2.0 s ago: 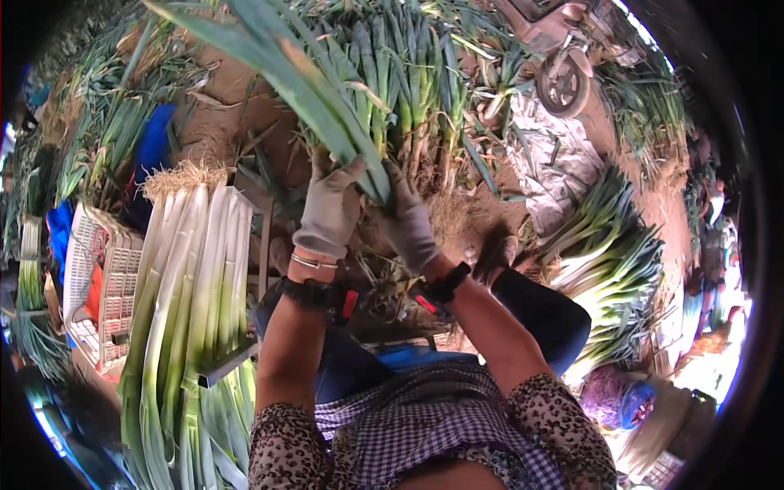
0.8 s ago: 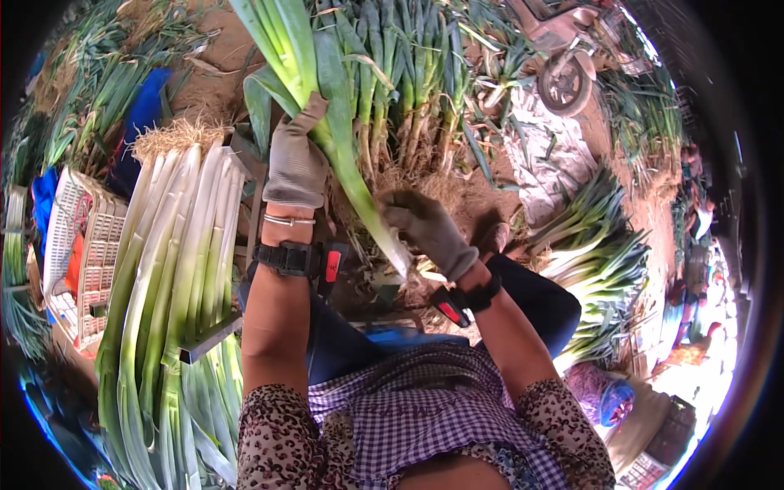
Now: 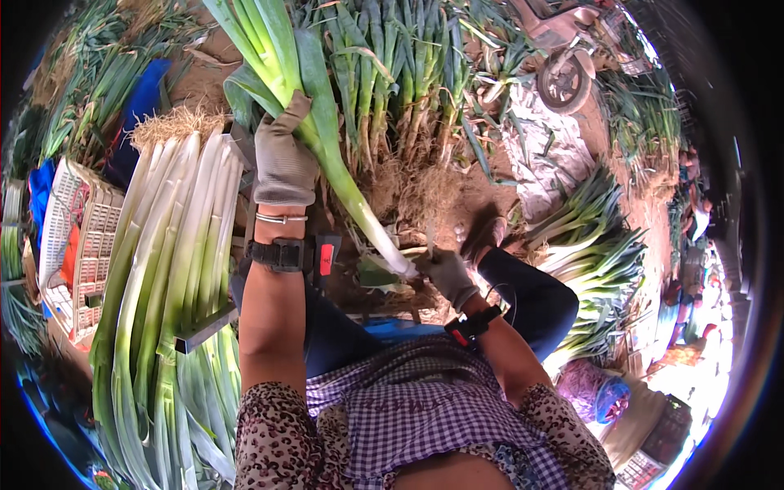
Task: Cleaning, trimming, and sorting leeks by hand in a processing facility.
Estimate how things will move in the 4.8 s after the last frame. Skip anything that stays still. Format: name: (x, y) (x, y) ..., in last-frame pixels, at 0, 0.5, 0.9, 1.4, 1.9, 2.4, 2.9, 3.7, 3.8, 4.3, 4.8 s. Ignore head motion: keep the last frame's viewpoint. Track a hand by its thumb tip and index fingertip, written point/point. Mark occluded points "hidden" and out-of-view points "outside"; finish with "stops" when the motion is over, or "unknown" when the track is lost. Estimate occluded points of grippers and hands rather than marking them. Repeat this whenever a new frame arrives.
leek with green leaves and white stalk: (318, 141) (327, 128) (371, 146) (358, 134) (412, 142) (408, 140) (400, 138) (362, 135) (362, 145) (388, 180) (358, 158)
left hand: (294, 93)/(304, 86) (325, 86)/(336, 89) (387, 139)/(387, 142) (373, 123)/(374, 127) (421, 125)/(432, 136) (413, 120)/(428, 129) (401, 120)/(409, 131) (370, 111)/(370, 119) (378, 125)/(375, 134) (368, 147)/(361, 156) (360, 140)/(356, 143)
right hand: (412, 260)/(412, 260) (398, 251)/(390, 244) (433, 243)/(424, 229) (474, 313)/(470, 313) (432, 205)/(429, 193) (425, 201)/(422, 187) (437, 197)/(427, 199) (483, 294)/(493, 263) (447, 267)/(446, 239) (444, 334)/(445, 297) (412, 230)/(427, 198)

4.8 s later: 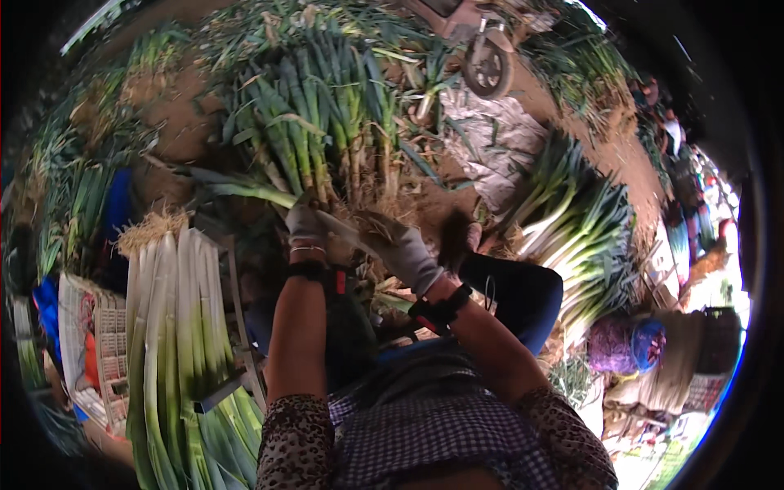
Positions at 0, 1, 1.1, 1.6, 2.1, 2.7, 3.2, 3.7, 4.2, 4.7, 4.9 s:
leek with green leaves and white stalk: (304, 206) (291, 210) (283, 212) (264, 194) (268, 184) (436, 195) (273, 76) hidden (64, 408) hidden hidden
left hand: (305, 188)/(303, 192) (270, 188)/(281, 189) (254, 188)/(265, 185) (220, 178)/(244, 163) (229, 181)/(249, 163) (408, 238)/(388, 190) (209, 110)/(191, 32) unknown
right hand: (363, 250)/(369, 218) (402, 291)/(399, 262) (418, 302)/(415, 277) (317, 256)/(323, 202) (380, 280)/(375, 254) (521, 175)/(499, 163) (586, 100)/(511, 38) (326, 210)/(309, 207) (300, 247)/(290, 244) (270, 286)/(263, 284) (301, 275)/(295, 271)

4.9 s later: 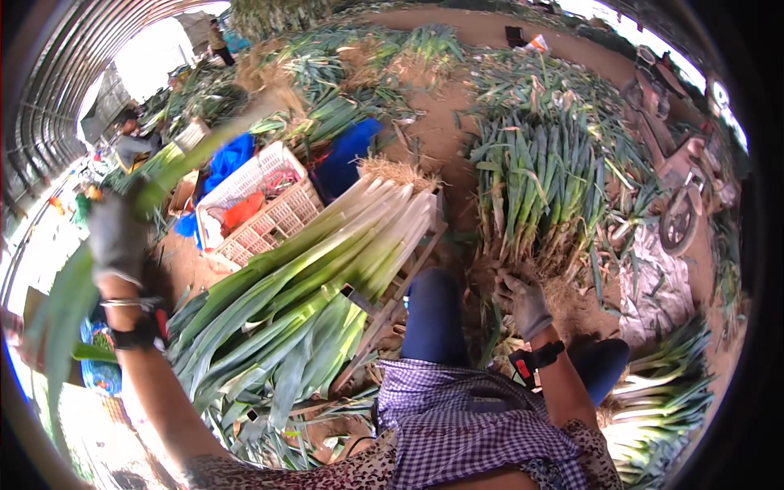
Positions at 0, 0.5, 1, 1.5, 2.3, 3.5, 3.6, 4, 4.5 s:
leek with green leaves and white stalk: (149, 186) (290, 255) (293, 249) (308, 239) hidden hidden hidden hidden hidden
left hand: (139, 224)/(129, 196) (282, 253)/(280, 243) (281, 261)/(289, 245) (286, 251)/(295, 237) (639, 267)/(674, 236) (603, 207)/(613, 170) (584, 205)/(593, 179) (535, 261)/(541, 253) (533, 252)/(536, 247)
right hand: (502, 273)/(498, 270) (516, 293)/(512, 292) (490, 295)/(485, 293) (464, 293)/(460, 289) (509, 327)/(505, 323) (510, 316)/(506, 313) (511, 302)/(508, 299) (493, 287)/(493, 286) (521, 301)/(518, 296)

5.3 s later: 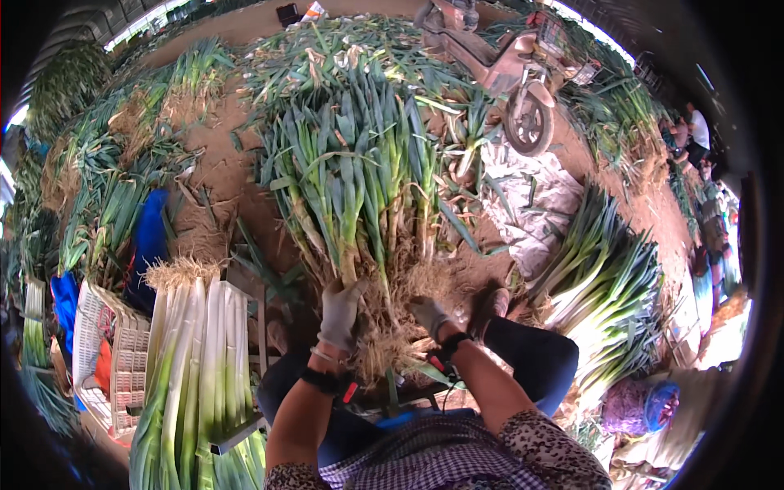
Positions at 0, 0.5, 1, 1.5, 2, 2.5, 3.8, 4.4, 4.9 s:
leek with green leaves and white stalk: (347, 245) (324, 237) (366, 277) (331, 288) (312, 286) (316, 267) (273, 276) (251, 263) (252, 265)
left hand: (365, 275)/(364, 275) (343, 272)/(339, 268) (341, 241)/(357, 230) (307, 268)/(313, 256) (281, 256)/(294, 251) (281, 262)/(296, 233) (262, 247)/(266, 250) (240, 243)/(243, 249) (243, 245)/(242, 249)
right hand: (406, 301)/(410, 297) (377, 303)/(378, 307) (431, 364)/(427, 349) (343, 322)/(341, 316) (342, 322)/(337, 301) (342, 318)/(344, 298) (383, 348)/(364, 347) (403, 367)/(390, 342) (435, 392)/(432, 389)

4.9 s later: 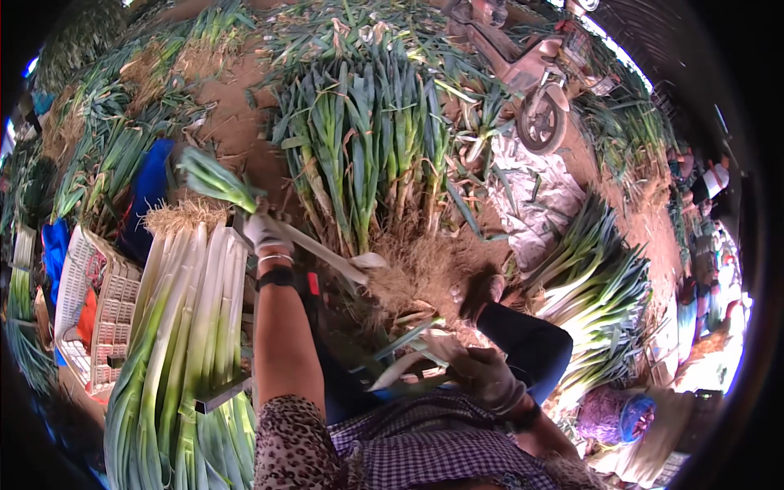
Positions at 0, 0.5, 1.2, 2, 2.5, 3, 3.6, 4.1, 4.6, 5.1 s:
leek with green leaves and white stalk: (263, 217) (296, 208) (292, 211) (274, 299) (146, 365) (174, 319) hidden hidden hidden hidden
leek with green leaves and white stalk: hidden hidden hidden hidden (412, 157) (412, 157) (395, 157) (437, 181) (404, 242) (318, 228)
left hand: (257, 195)/(256, 199) (288, 184)/(290, 184) (291, 190)/(286, 194) (243, 290)/(238, 263) (166, 382)/(139, 355) (197, 338)/(173, 303) (346, 246)/(340, 233) (373, 233)/(373, 227) (390, 223)/(394, 215) (311, 208)/(315, 199)
right hand: (443, 359)/(438, 356) (391, 303)/(386, 298) (434, 346)/(438, 308) (670, 215)/(614, 141) (369, 314)/(359, 315) (358, 289)/(352, 284) (375, 224)/(392, 217) (407, 258)/(403, 262) (414, 314)/(415, 293) (409, 352)/(405, 342)

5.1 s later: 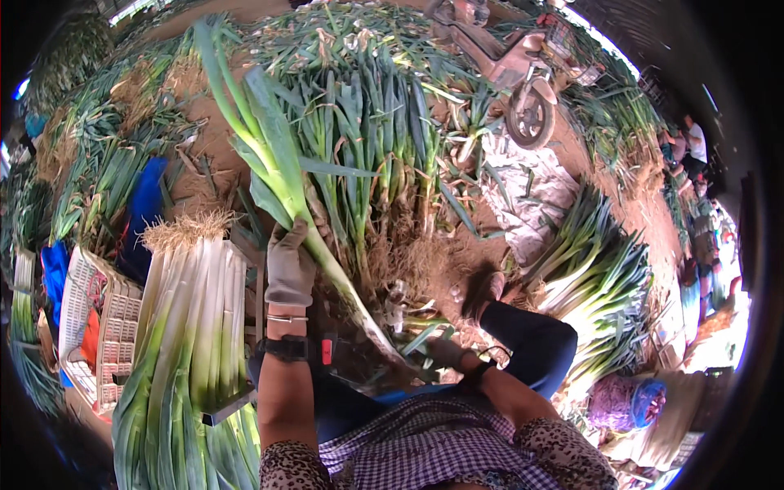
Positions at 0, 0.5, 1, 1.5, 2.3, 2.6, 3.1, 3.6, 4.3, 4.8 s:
leek with green leaves and white stalk: (309, 233) (307, 245) (317, 244) (295, 245) (294, 249) (291, 255) (279, 250) (291, 255) (274, 234) (309, 217)
left hand: (301, 215)/(304, 206) (305, 220)/(311, 218) (311, 222)/(324, 216) (281, 218)/(293, 211) (267, 235)/(301, 210) (264, 238)/(293, 209) (254, 230)/(277, 205) (277, 216)/(285, 228) (262, 210)/(267, 221) (288, 197)/(301, 200)
right hand: (412, 353)/(407, 343) (346, 323)/(351, 291) (340, 284)/(334, 266) (365, 296)/(367, 281) (397, 346)/(387, 339) (338, 305)/(338, 299) (401, 348)/(396, 339) (369, 333)/(364, 328) (475, 362)/(470, 351) (474, 280)/(469, 269)

